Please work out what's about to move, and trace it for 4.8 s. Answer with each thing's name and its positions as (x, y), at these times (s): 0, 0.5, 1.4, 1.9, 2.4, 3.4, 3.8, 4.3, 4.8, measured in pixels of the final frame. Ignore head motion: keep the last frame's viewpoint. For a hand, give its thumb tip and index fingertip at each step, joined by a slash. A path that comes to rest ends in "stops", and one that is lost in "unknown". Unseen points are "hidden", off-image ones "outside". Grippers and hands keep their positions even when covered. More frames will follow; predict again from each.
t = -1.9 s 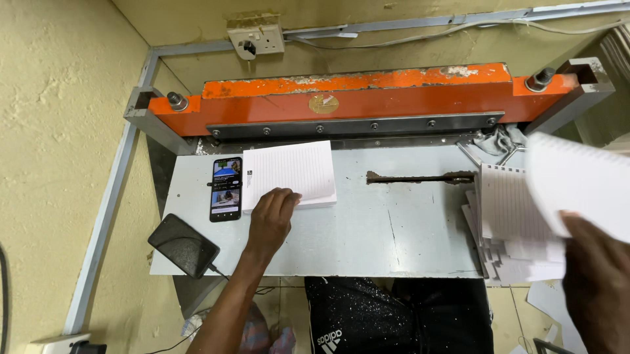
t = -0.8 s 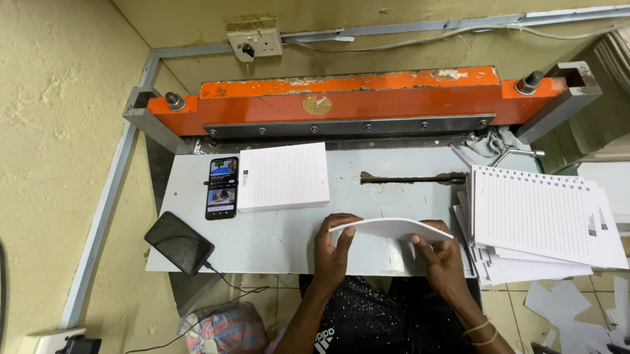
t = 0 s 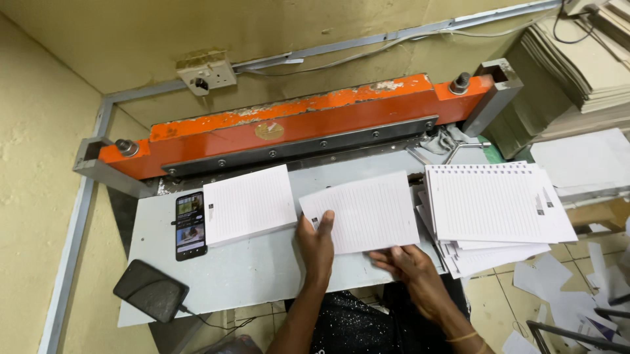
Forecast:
bundle of lined paper: (359, 212) (371, 170) (371, 166) (367, 177) (506, 180) (488, 195) stops
bundle of lined paper: hidden hidden hidden hidden hidden (354, 246) (358, 243) (362, 196) (367, 167)
left hand: (331, 212)/(322, 206) (332, 191)/(324, 183) (344, 245)/(344, 235) (265, 231)/(263, 225) (258, 225)/(260, 222) (308, 250)/(313, 239) (322, 248)/(319, 242) (336, 192)/(321, 188) (331, 186)/(325, 179)
right hand: (394, 246)/(393, 247) (390, 186)/(385, 190) (389, 180)/(390, 183) (385, 190)/(388, 195) (519, 247)/(483, 219) (382, 247)/(381, 236) (382, 245)/(383, 241) (383, 223)/(375, 228) (385, 183)/(383, 185)

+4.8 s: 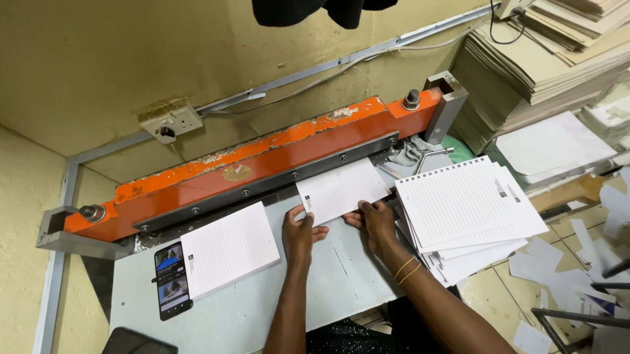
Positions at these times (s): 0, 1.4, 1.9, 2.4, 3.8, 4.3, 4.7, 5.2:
bundle of lined paper: (342, 191) (365, 224) (465, 192) (470, 199) stops
bundle of lined paper: hidden hidden (225, 243) (289, 284) (342, 221) (342, 192) (343, 190) (345, 188)
left hand: (309, 217)/(303, 209) (243, 275)/(238, 268) (236, 263)/(236, 263) (221, 323)/(215, 307) (310, 221)/(308, 220) (307, 217)/(302, 211) (308, 214)/(303, 205) (311, 294)/(313, 283)
right hand: (362, 204)/(361, 206) (391, 227)/(403, 243) (449, 240)/(442, 227) (309, 270)/(310, 267) (365, 247)/(361, 259) (361, 203)/(363, 205) (363, 200)/(364, 201) (363, 198)/(368, 201)

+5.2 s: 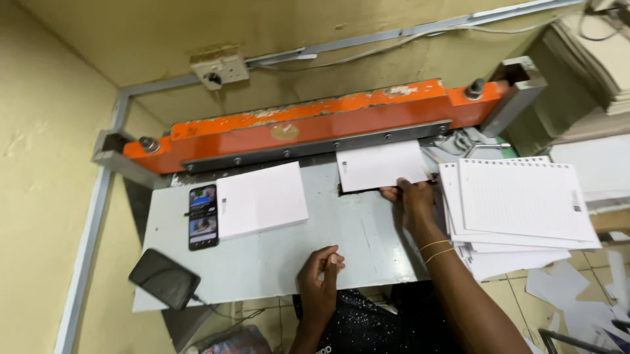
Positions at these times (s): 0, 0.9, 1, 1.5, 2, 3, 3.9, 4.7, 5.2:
bundle of lined paper: (383, 165) (510, 190) (506, 191) (508, 198) (508, 198) (508, 198) (508, 198) (508, 198) hidden
bundle of lined paper: hidden hidden (261, 195) (319, 251) (367, 237) (373, 196) (380, 166) (381, 166) (500, 171)
left hand: (334, 258)/(337, 249) (267, 220)/(270, 218) (263, 218)/(268, 216) (261, 264)/(253, 250) (326, 243)/(329, 235) (344, 194)/(338, 190) (344, 182)/(335, 170) (279, 232)/(277, 222) (272, 223)/(272, 221)
right hand: (400, 179)/(405, 183) (507, 228)/(496, 216) (489, 234)/(482, 217) (345, 243)/(345, 241) (392, 243)/(389, 244) (394, 226)/(388, 236) (400, 180)/(400, 182) (399, 180)/(401, 182) (539, 219)/(518, 236)

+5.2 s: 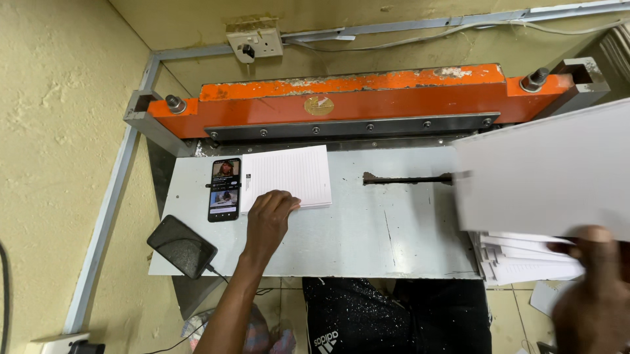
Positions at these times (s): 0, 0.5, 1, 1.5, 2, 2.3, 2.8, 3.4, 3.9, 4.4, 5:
bundle of lined paper: (551, 177) (553, 203) (553, 203) (553, 203) (553, 203) (553, 203) (553, 203) (553, 203) (553, 203) (553, 203) hidden
bundle of lined paper: hidden (304, 211) (368, 240) (389, 231) (397, 200) (405, 170) (408, 160) (408, 159) (407, 165) (610, 171) (546, 208)
left hand: (297, 203)/(297, 201) (298, 232)/(302, 234) (316, 229)/(316, 214) (351, 233)/(351, 225) (368, 188)/(361, 185) (369, 180)/(361, 175) (372, 168)/(364, 157) (377, 228)/(374, 215) (301, 212)/(299, 202) (297, 203)/(298, 202) (322, 260)/(321, 255)
right hand: (589, 231)/(559, 246) (445, 250)/(421, 244) (402, 240)/(421, 253) (413, 238)/(416, 252) (423, 235)/(412, 242) (427, 189)/(418, 193) (430, 174)/(425, 179) (428, 173)/(426, 176) (423, 180)/(419, 185) (580, 222)/(571, 213) (362, 228)/(352, 232)

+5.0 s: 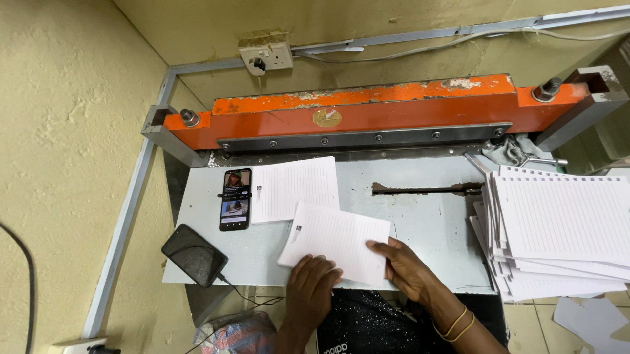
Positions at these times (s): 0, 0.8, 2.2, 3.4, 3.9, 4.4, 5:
bundle of lined paper: (337, 243) (409, 242) (421, 170) (420, 169) (421, 169) (435, 187) (591, 216)
left hand: (333, 271)/(332, 267) (372, 243)/(370, 234) (383, 185)/(375, 175) (386, 183)/(378, 169) (384, 182)/(376, 168) (334, 210)/(330, 195) (309, 212)/(309, 211)
right hand: (373, 240)/(364, 243) (434, 249)/(428, 255) (441, 188)/(440, 191) (446, 182)/(451, 182) (447, 180)/(452, 181) (499, 214)/(498, 225) (540, 260)/(535, 235)

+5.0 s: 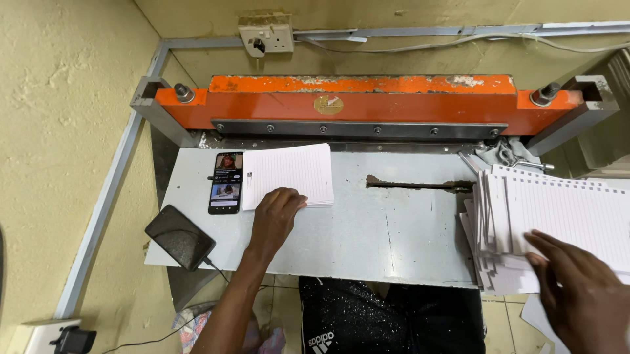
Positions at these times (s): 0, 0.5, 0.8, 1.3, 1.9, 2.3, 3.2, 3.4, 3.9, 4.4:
bundle of lined paper: hidden (287, 173) (331, 215) (405, 235) (405, 245) (403, 203) (421, 163) (422, 164) (421, 163) (438, 186)
left hand: (303, 200)/(303, 199) (296, 194)/(297, 194) (296, 231)/(283, 217) (363, 229)/(366, 219) (371, 237)/(368, 233) (373, 195)/(362, 187) (380, 172)/(373, 160) (380, 175)/(371, 164) (338, 231)/(339, 220) (305, 203)/(306, 200)
right hand: (526, 258)/(523, 233) (370, 196)/(349, 205) (356, 215)/(367, 219) (427, 244)/(442, 261) (426, 249)/(423, 254) (426, 245)/(412, 251) (433, 181)/(432, 182) (433, 182)/(433, 183) (432, 180)/(430, 179) (468, 208)/(473, 226)

